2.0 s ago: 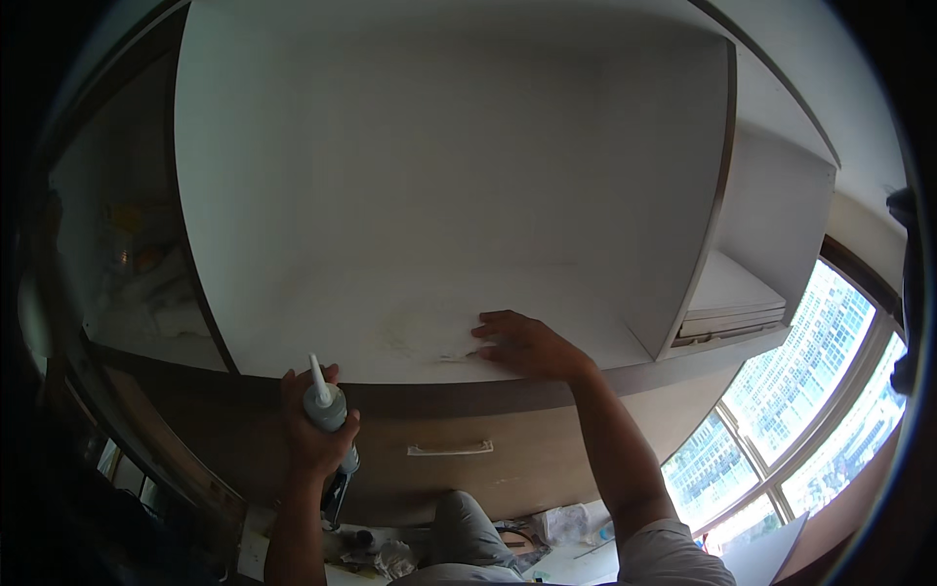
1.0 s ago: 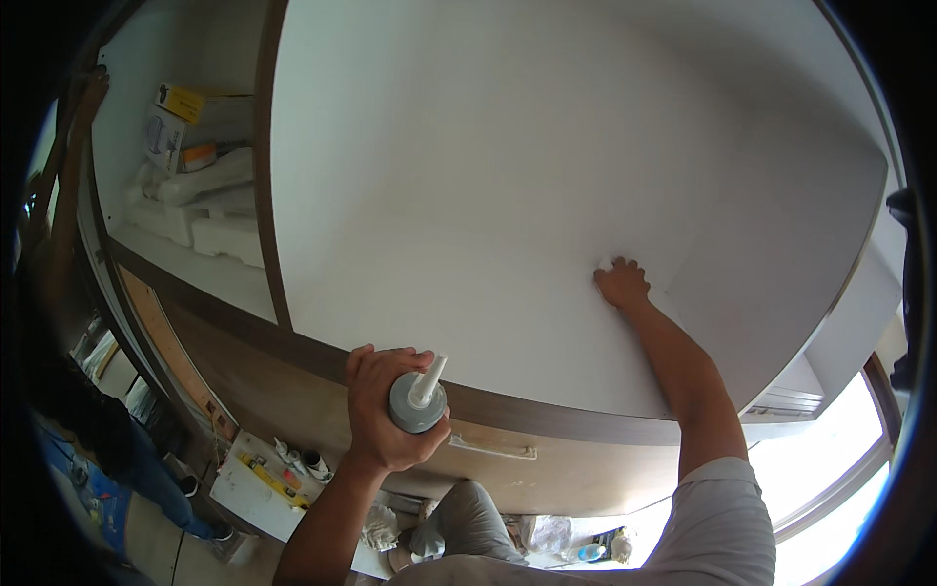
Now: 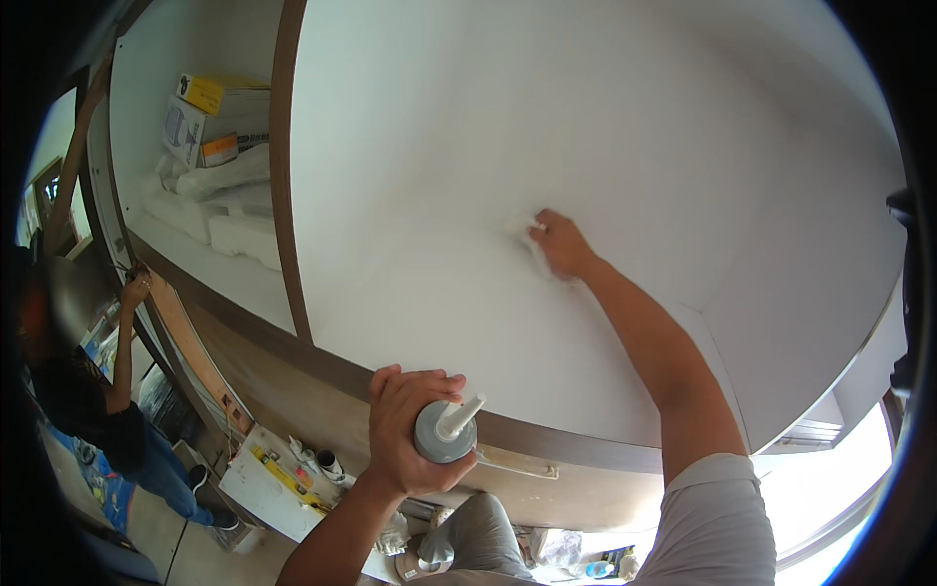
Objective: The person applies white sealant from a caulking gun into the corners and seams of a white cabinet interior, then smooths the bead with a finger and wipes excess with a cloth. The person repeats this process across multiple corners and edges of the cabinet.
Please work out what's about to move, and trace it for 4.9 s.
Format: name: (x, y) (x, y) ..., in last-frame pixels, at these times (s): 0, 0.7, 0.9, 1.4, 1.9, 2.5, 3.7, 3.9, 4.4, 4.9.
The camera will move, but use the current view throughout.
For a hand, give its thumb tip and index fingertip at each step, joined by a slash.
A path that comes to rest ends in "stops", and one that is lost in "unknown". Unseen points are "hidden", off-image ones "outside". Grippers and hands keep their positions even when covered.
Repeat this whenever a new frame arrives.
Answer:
caulking gun with sealant tube: (445, 432) (342, 494) (273, 545) (308, 573) (314, 582) (364, 555) (506, 539) (523, 540) (533, 519) (521, 500)
crumpled white cloth: (539, 242) (510, 414) (697, 344) (420, 397) (518, 363) (525, 355) stops
left hand: (466, 443)/(457, 404) (357, 500)/(325, 451) (268, 537)/(240, 504) (321, 581)/(283, 543) (323, 585)/(283, 545) (307, 557)/(263, 483) (455, 555)/(435, 482) (501, 558)/(477, 485) (553, 547)/(533, 492) (554, 525)/(524, 478)
right hand: (526, 227)/(531, 226) (518, 430)/(497, 416) (695, 307)/(687, 320) (394, 372)/(404, 341) (495, 324)/(500, 278) (623, 475)/(627, 474) outside outside (577, 576)/(542, 577) (547, 557)/(535, 574)

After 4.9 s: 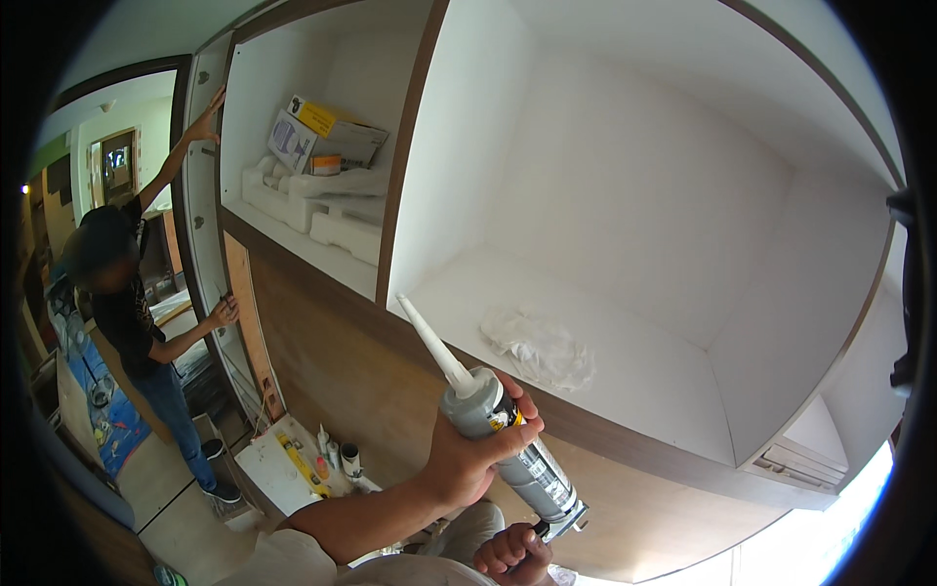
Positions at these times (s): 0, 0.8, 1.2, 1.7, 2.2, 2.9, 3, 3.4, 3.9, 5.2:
caulking gun with sealant tube: (515, 451) (460, 451) (461, 466) (464, 445) (367, 500) outside outside outside outside hidden
left hand: (531, 435)/(515, 391) (502, 455)/(483, 425) (508, 483)/(489, 429) (493, 455)/(476, 433) (385, 512)/(368, 495) outside outside outside outside outside
right hand: (532, 536)/(517, 555) (511, 467)/(533, 419) (452, 434)/(450, 402) (468, 402)/(463, 372) (515, 257)/(503, 247) (517, 243)/(494, 243) stops

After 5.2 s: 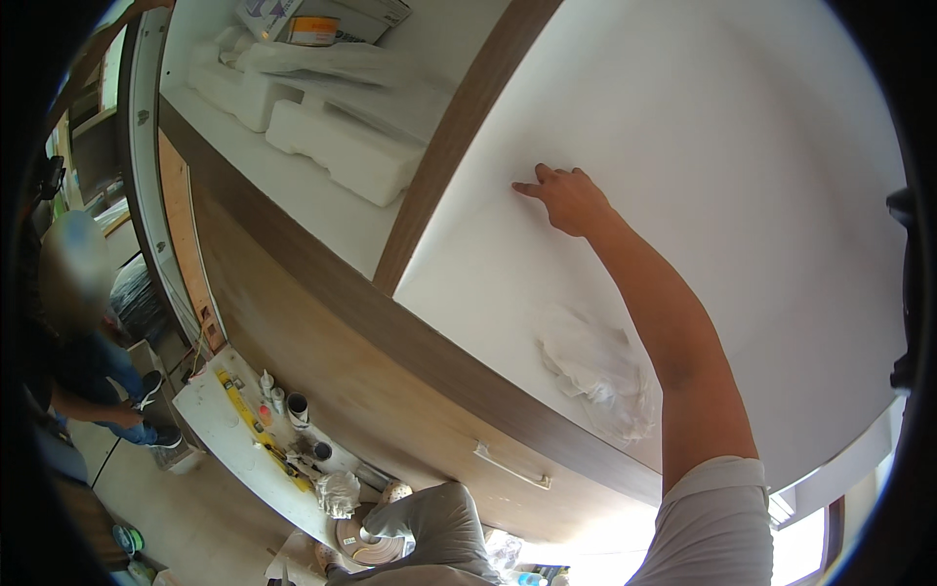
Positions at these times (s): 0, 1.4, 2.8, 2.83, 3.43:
caulking gun with sealant tube: hidden (324, 519) (541, 519) (541, 518) (529, 504)
left hand: outside (362, 527)/(339, 501) (593, 545)/(576, 497) (592, 545)/(576, 497) (573, 517)/(554, 475)
right hand: (560, 199)/(521, 189) (624, 416)/(622, 405) (534, 577)/outside (534, 577)/outside (528, 563)/(495, 577)

